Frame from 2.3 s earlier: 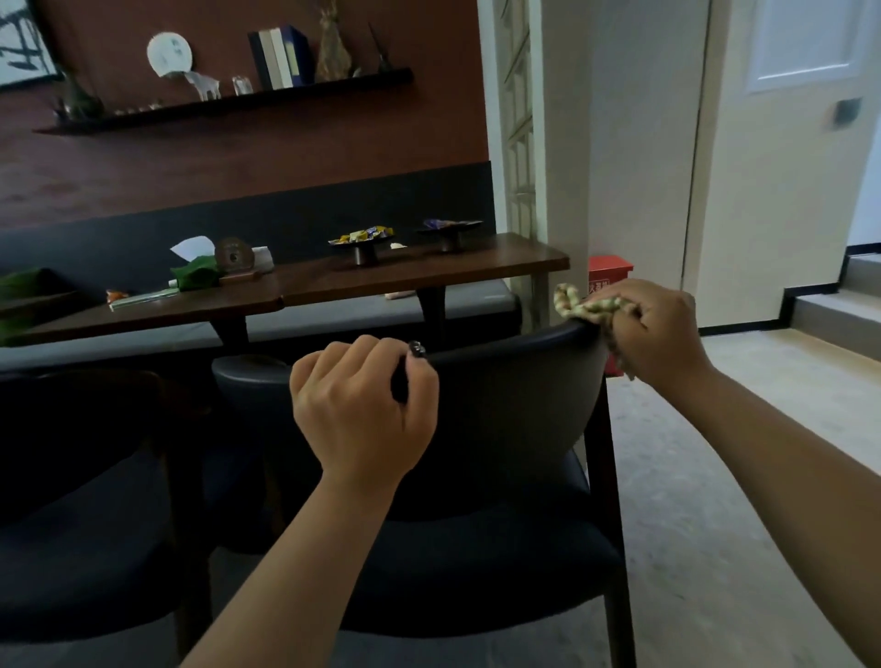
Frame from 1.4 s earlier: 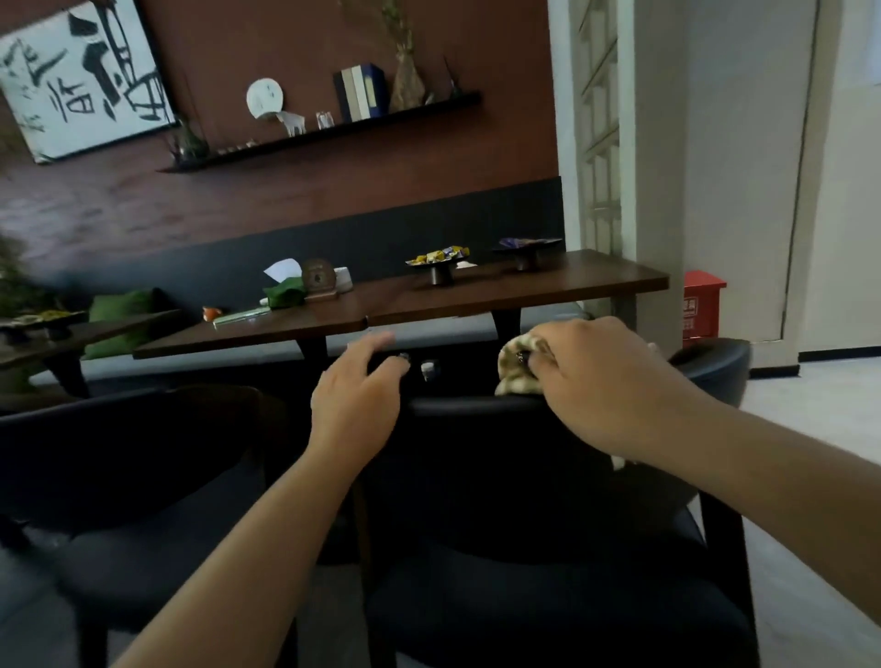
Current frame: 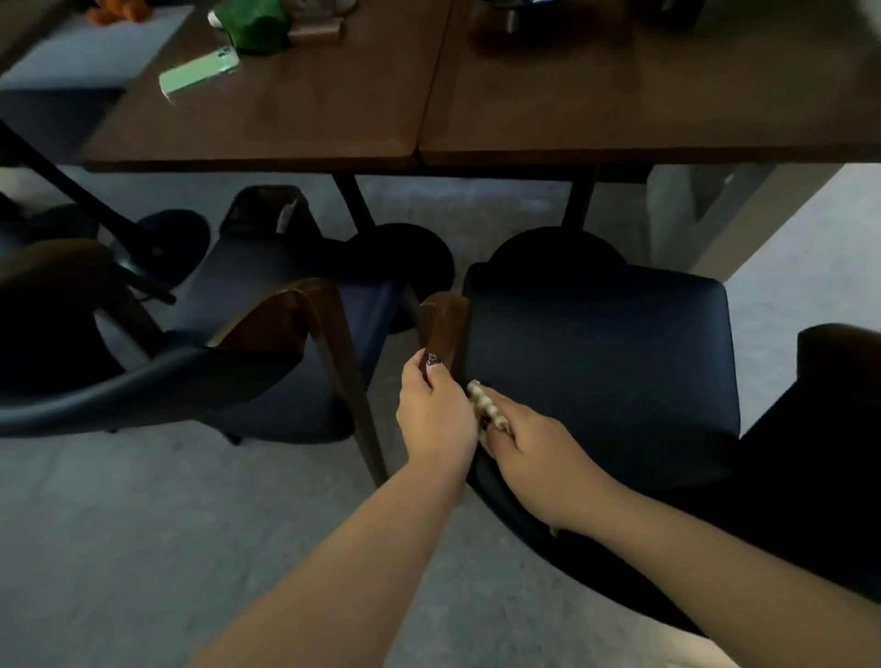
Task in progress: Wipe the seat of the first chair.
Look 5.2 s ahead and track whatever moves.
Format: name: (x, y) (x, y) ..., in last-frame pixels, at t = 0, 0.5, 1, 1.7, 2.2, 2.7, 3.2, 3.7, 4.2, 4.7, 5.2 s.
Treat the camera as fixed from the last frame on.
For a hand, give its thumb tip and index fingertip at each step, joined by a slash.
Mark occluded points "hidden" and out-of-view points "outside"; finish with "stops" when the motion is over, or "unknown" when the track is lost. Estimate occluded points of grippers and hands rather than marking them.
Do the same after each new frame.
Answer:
checkered cleaning cloth: (487, 408) (486, 388) (496, 388) (503, 446) (515, 418) (512, 419) (544, 474) (544, 443) (541, 447) (587, 498) (659, 517)
left hand: (428, 358)/(425, 344) (434, 357)/(436, 363) (431, 360)/(437, 366) (421, 363)/(433, 369) (421, 365)/(427, 368) (423, 365)/(432, 369) (428, 367)/(422, 369) (476, 419)/(420, 412) stops
right hand: (479, 414)/(467, 372) (489, 395)/(476, 404) (476, 391)/(479, 404) (507, 464)/(481, 413) (511, 429)/(512, 433) (522, 427)/(507, 434) (577, 499)/(543, 481) (556, 454)/(558, 456) (550, 457)/(530, 464) (621, 513)/(569, 497) (713, 543)/(665, 519)

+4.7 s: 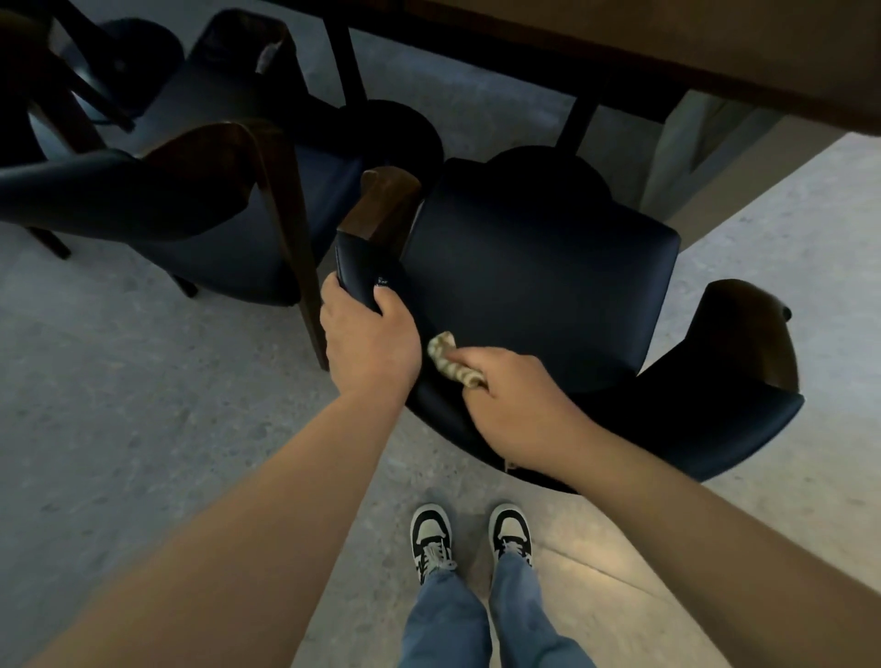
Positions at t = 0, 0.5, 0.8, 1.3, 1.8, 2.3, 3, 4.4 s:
checkered cleaning cloth: (452, 361) (510, 391) (501, 366) (630, 398) (666, 367) (430, 310) (491, 326) (580, 384)
left hand: (376, 280)/(333, 269) (378, 281)/(331, 269) (413, 313)/(331, 250) (416, 313)/(345, 266) stops
right hand: (473, 375)/(439, 359) (542, 414)/(517, 395) (528, 387)/(495, 360) (649, 405)/(661, 418) (600, 397)/(614, 407) (412, 326)/(416, 337) (488, 328)/(484, 334) (601, 379)/(586, 397)

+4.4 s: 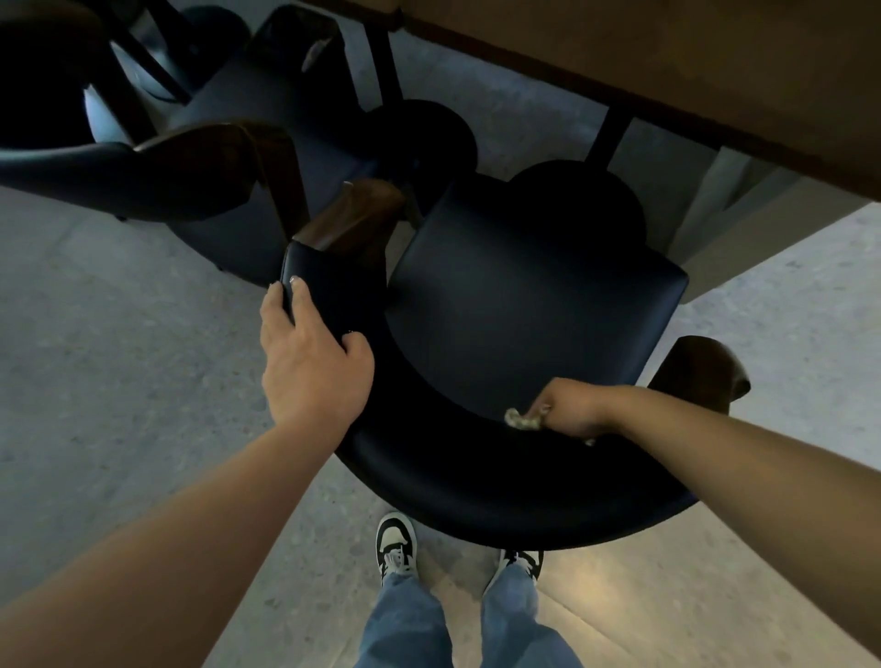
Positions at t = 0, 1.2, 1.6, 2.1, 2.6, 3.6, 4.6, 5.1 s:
checkered cleaning cloth: (523, 419) (608, 446) (440, 400) (377, 373) (312, 343) (575, 499) (643, 343) (669, 362)
left hand: (348, 329)/(288, 275) (349, 330)/(290, 277) (304, 313)/(269, 294) (307, 313)/(284, 296) (288, 313)/(329, 319) (494, 422)/(491, 345) (640, 420)/(620, 453) (637, 424)/(619, 453)
right hand: (544, 418)/(527, 433) (624, 439)/(636, 471) (447, 402)/(446, 420) (393, 395)/(376, 397) (311, 366)/(324, 309) (615, 550)/(572, 479) (645, 351)/(652, 357) (672, 363)/(687, 384)

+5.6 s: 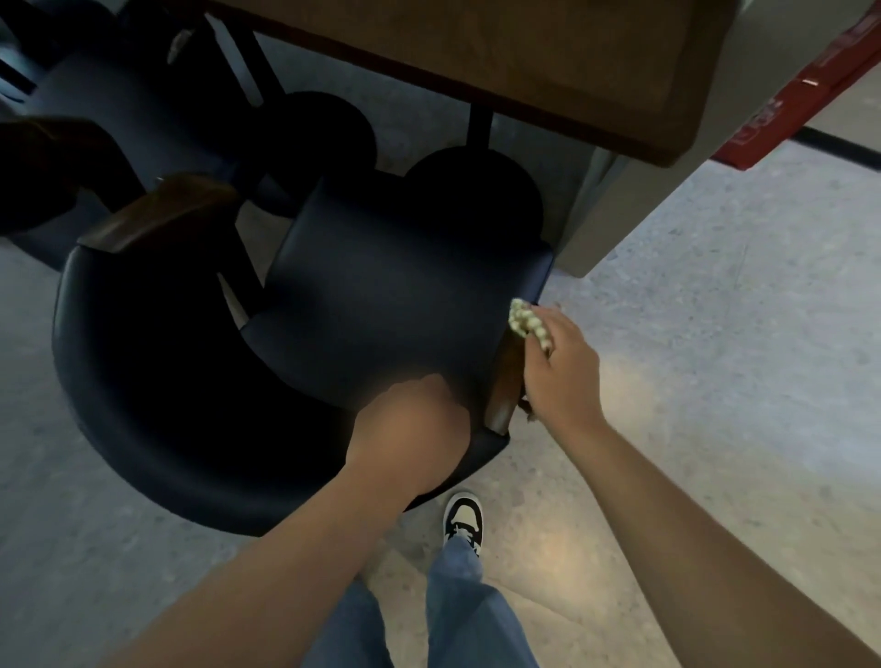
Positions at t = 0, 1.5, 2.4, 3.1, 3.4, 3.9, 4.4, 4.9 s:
checkered cleaning cloth: (530, 325) (182, 170) (241, 185) (242, 209) (320, 189) (344, 176) (350, 185) (355, 182)
left hand: (451, 394)/(448, 389) (96, 203)/(145, 214) (119, 209)/(135, 234) (172, 185)/(156, 160) (239, 175)/(231, 181) (260, 196)/(255, 200) (267, 198)/(265, 196) (280, 190)/(290, 192)
right hand: (530, 332)/(525, 310) (174, 172)/(180, 173) (227, 189)/(232, 193) (232, 220)/(233, 202) (318, 183)/(320, 172) (343, 188)/(348, 161) (336, 191)/(332, 167) (339, 182)/(342, 169)

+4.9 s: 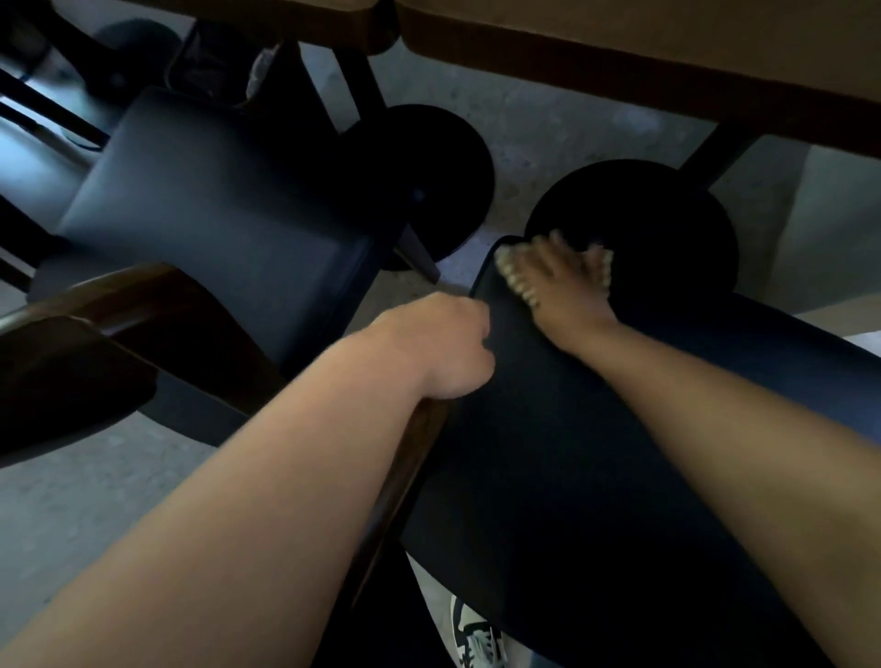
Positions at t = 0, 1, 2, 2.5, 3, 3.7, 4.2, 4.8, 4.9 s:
checkered cleaning cloth: (548, 273) (518, 295) (484, 475) (501, 445) (553, 251) (702, 307) (862, 384) (755, 324) (692, 308)
left hand: (481, 345)/(484, 332) (458, 403)/(444, 334) unknown
right hand: (527, 279)/(520, 249) (513, 309)/(495, 264) (469, 503)/(440, 466) (507, 458)/(477, 454) (535, 261)/(528, 232) (689, 330)/(691, 272) (841, 413)/(880, 362) (722, 326)/(764, 306) (664, 313)/(688, 284)

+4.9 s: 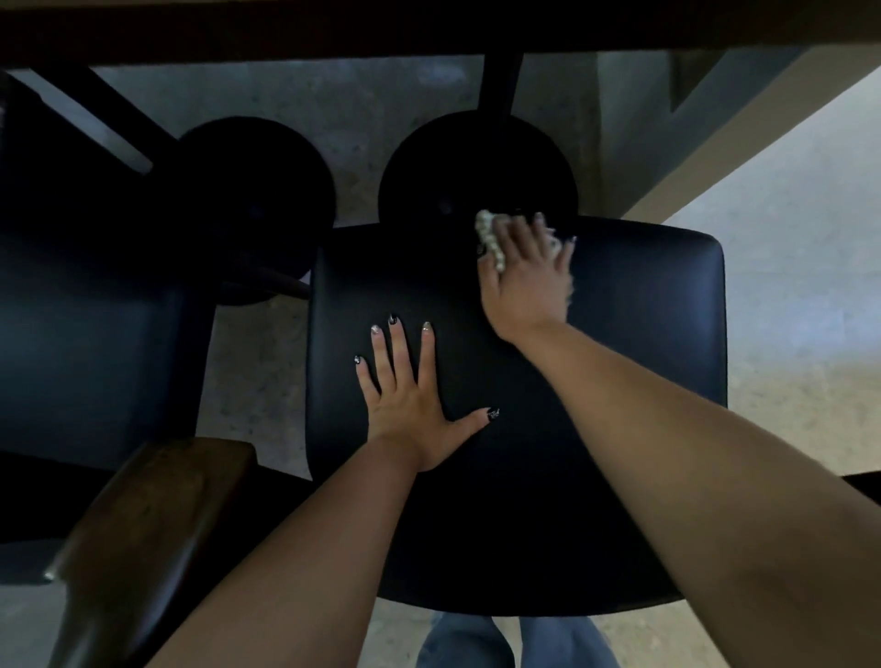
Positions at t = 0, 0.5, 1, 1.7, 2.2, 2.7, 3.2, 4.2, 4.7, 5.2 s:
checkered cleaning cloth: (512, 240) (509, 249) (394, 239) (673, 252) (439, 280) (611, 307) (517, 321) (509, 379) (459, 319) (481, 336)
left hand: (495, 406)/(417, 322) (474, 409)/(357, 338) (471, 411)/(360, 338) (474, 411)/(357, 340) (461, 409)/(355, 340) (477, 411)/(359, 338) (473, 412)/(360, 336) (366, 494)/(361, 376) (388, 488)/(342, 400) (494, 494)/(396, 414)
right hand: (487, 254)/(504, 218) (491, 286)/(503, 242) (358, 265)/(363, 241) (653, 315)/(661, 246) (426, 326)/(415, 265) (606, 376)/(587, 307) (503, 369)/(487, 303) (495, 427)/(479, 367) (483, 354)/(427, 312) (537, 376)/(453, 331)

